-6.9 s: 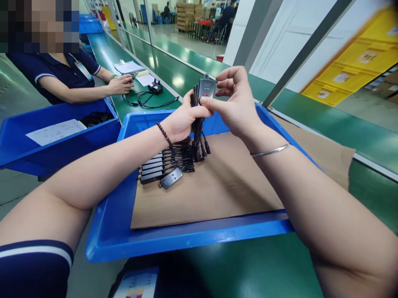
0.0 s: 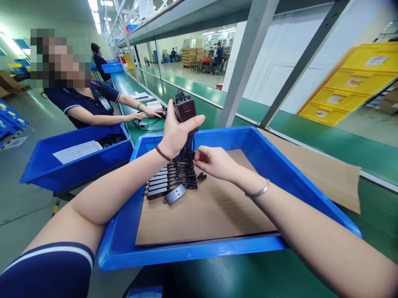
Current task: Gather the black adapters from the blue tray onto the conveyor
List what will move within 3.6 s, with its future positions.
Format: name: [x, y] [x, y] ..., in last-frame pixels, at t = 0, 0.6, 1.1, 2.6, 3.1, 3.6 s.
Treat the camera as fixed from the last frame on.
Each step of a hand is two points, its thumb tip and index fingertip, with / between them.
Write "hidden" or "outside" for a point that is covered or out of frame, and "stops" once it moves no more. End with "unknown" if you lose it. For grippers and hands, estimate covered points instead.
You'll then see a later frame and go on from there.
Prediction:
bundle of black adapters with cables: hidden [188, 122] [198, 139] [210, 165] [208, 155] [207, 146]
right hand: [197, 163]/[199, 161] [217, 133]/[210, 140] [206, 155]/[222, 105] [193, 172]/[194, 133] unknown

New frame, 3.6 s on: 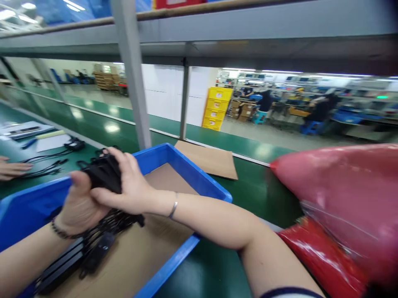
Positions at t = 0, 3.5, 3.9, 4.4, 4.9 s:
bundle of black adapters with cables: [78, 251] [78, 251] [78, 251] [78, 251] [79, 242]
single black adapter with glossy face: [98, 252] [98, 252] [93, 261] hidden hidden
left hand: [80, 164]/[117, 153] [98, 159]/[103, 150] [103, 162]/[107, 154] [104, 155]/[105, 151] [103, 153]/[103, 149]
right hand: [94, 199]/[115, 148] [138, 275]/[111, 271] [96, 248]/[98, 247] [52, 291]/[50, 292] [56, 297]/[40, 257]

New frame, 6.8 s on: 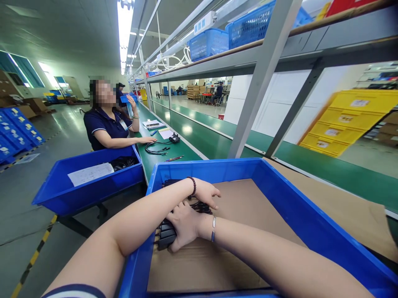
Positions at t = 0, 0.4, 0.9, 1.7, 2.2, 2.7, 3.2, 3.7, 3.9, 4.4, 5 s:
bundle of black adapters with cables: [172, 223] [173, 224] [176, 225] [179, 238] [271, 160] [280, 166] [289, 165] [297, 161] [295, 162] [293, 164] [284, 166]
left hand: [219, 211]/[221, 197] [217, 210]/[220, 196] [217, 211]/[220, 197] [214, 197]/[216, 185] [226, 163]/[230, 170] [244, 179]/[239, 179] [238, 180]/[238, 181] [244, 187]/[241, 188] [244, 187]/[242, 182] [244, 192]/[242, 180] [246, 196]/[244, 187]
right hand: [173, 252]/[159, 211] [174, 249]/[160, 213] [173, 253]/[160, 213] [185, 268]/[160, 229] [307, 172]/[253, 145] [314, 169]/[259, 153] [328, 169]/[274, 150] [341, 166]/[288, 143] [332, 165]/[285, 144] [328, 167]/[281, 145] [324, 174]/[273, 152]

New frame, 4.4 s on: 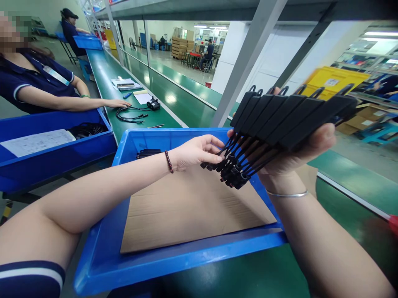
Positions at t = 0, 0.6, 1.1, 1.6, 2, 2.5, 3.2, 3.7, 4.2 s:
bundle of black adapters with cables: [277, 129] [267, 132] [264, 133] [269, 134] [269, 135] [271, 133] [258, 139] [262, 137] [267, 137]
left hand: [223, 160]/[223, 147] [225, 163]/[223, 154] [227, 172]/[229, 159] [228, 169]/[230, 169] [225, 176]/[227, 177] [229, 181]/[234, 173] [229, 180]/[227, 176] [230, 186]/[235, 174] [227, 191]/[236, 176]
right hand: [326, 127]/[276, 102] [316, 136]/[264, 112] [337, 135]/[282, 96] [340, 136]/[285, 97] [340, 135]/[283, 96] [336, 134]/[284, 101] [310, 143]/[254, 118] [306, 140]/[251, 121] [327, 139]/[274, 105]

